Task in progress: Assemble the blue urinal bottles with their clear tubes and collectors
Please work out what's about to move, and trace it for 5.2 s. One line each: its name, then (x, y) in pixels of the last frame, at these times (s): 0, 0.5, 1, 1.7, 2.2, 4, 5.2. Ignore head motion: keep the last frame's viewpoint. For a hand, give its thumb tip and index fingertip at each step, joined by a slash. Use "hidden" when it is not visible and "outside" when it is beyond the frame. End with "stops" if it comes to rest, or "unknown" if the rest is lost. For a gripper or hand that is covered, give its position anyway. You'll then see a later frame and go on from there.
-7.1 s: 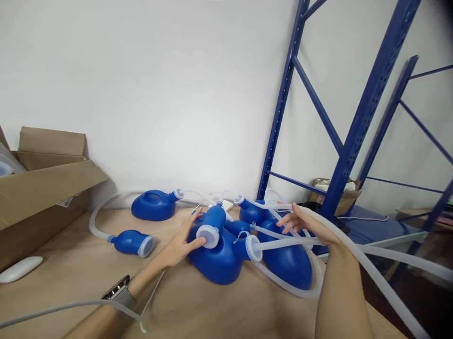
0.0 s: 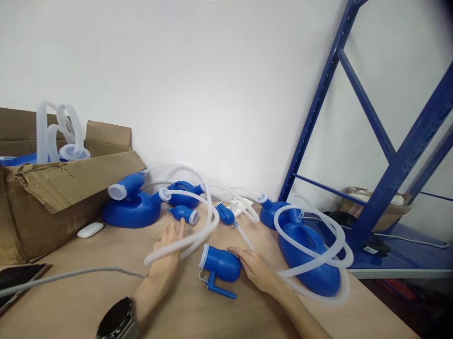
blue collector with handle: (222, 263) (225, 261) (223, 260) (218, 269) (210, 256) (243, 265) (233, 278)
clear lid with strap: (204, 256) (209, 248) (203, 251) hidden hidden (188, 257) (203, 287)
clear tube with bottle cap: (317, 256) (318, 257) (319, 261) (316, 263) (303, 254) (321, 283) (321, 285)
white sealing ring: hidden hidden hidden hidden hidden (227, 261) (215, 275)
left hand: (179, 239)/(187, 221) (209, 268)/(213, 253) (207, 249)/(205, 236) (199, 253)/(204, 259) (194, 244)/(197, 243) (200, 248)/(199, 255) (220, 287)/(205, 293)
right hand: (240, 257)/(226, 249) (240, 248)/(232, 241) (240, 245)/(233, 240) (241, 254)/(230, 242) (247, 250)/(240, 239) (235, 274)/(234, 246) (227, 296)/(222, 260)

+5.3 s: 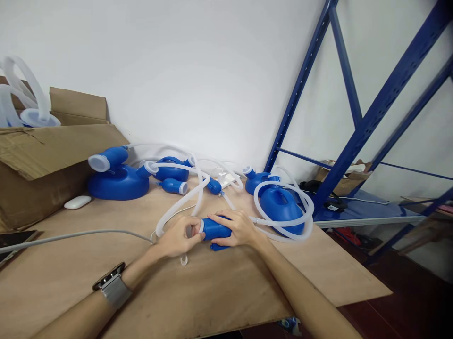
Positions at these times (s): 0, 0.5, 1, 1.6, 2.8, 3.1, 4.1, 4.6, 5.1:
blue collector with handle: (217, 228) (215, 227) (222, 210) (212, 225) (212, 217) (213, 223) (219, 223) (220, 221) (202, 218)
clear lid with strap: (190, 232) (184, 250) (191, 242) stops
clear tube with bottle cap: (286, 223) (287, 225) (290, 230) (288, 228) (279, 208) (278, 208) (272, 192) stops
white sealing ring: (202, 227) (200, 221) (197, 217) hidden hidden hidden hidden hidden hidden
left hand: (205, 232)/(192, 238) (206, 217)/(193, 231) (203, 221)/(197, 224) (208, 222)/(207, 209) (205, 217)/(203, 207) (208, 233)/(206, 207) (216, 225)/(209, 217) (205, 230)/(215, 221) (192, 202)/(194, 217)
right hand: (212, 242)/(208, 216) (211, 239)/(207, 215) (217, 219)/(220, 196) (208, 237)/(209, 208) (238, 194)/(227, 197) (239, 194)/(235, 202) (246, 188)/(246, 199) (237, 193)/(244, 200) (249, 188)/(249, 196)

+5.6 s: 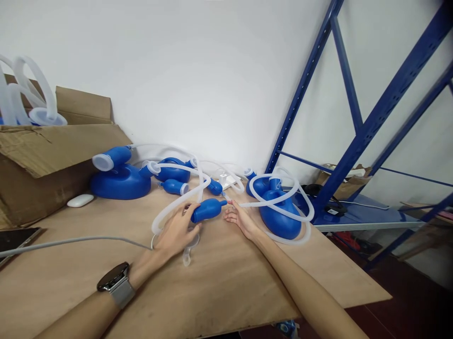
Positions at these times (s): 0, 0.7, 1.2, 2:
clear corrugated tube: (181, 200) (181, 200) (181, 200) (165, 193)
blue collector with handle: (207, 210) (211, 216) (214, 211) (218, 205)
clear tube with bottle cap: (275, 201) (280, 203) (304, 208) (304, 208)
left hand: (198, 221)/(200, 204) (200, 229)/(206, 211) (199, 227)/(198, 209) (186, 211)/(186, 206)

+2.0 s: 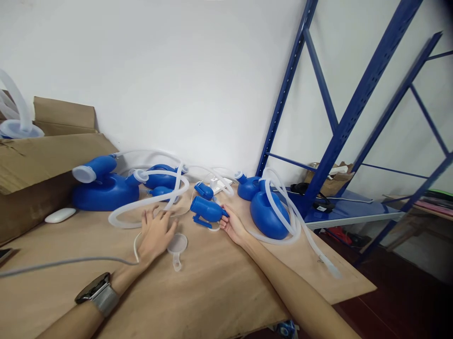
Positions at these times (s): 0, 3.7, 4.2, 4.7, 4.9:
blue collector with handle: (208, 210) (186, 217) stops
blue urinal bottle: (270, 215) (268, 222) (263, 222) (260, 222) (253, 221)
clear tube with bottle cap: (290, 205) (290, 205) (279, 191) (271, 187) (266, 189)
left hand: (175, 218)/(176, 214) (182, 226)/(180, 209) stops
right hand: (222, 203)/(223, 208) (253, 184)/(255, 184) (251, 185)/(253, 184) (242, 192)/(244, 188) (241, 187)/(241, 189)

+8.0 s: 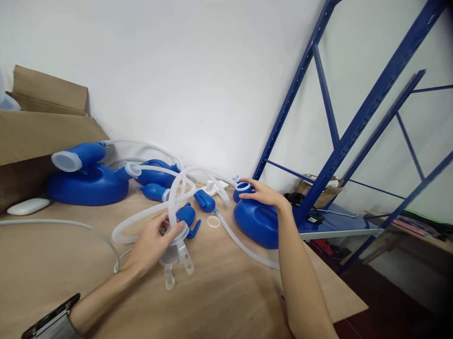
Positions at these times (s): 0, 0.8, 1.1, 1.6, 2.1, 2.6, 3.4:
blue urinal bottle: (258, 221) (249, 223) (245, 224) (241, 225) (242, 226) (242, 227) (246, 223)
clear tube with bottle cap: (177, 189) (205, 208) (233, 233) stops
white sealing ring: (243, 186) (233, 197) (229, 201) (231, 204) (229, 202) (231, 205) (188, 252)
left hand: (185, 220)/(180, 223) (200, 219)/(204, 226) (233, 204)/(228, 211) (234, 205)/(220, 212) (233, 208)/(222, 213) (233, 211)/(221, 210) (189, 260)/(185, 267)

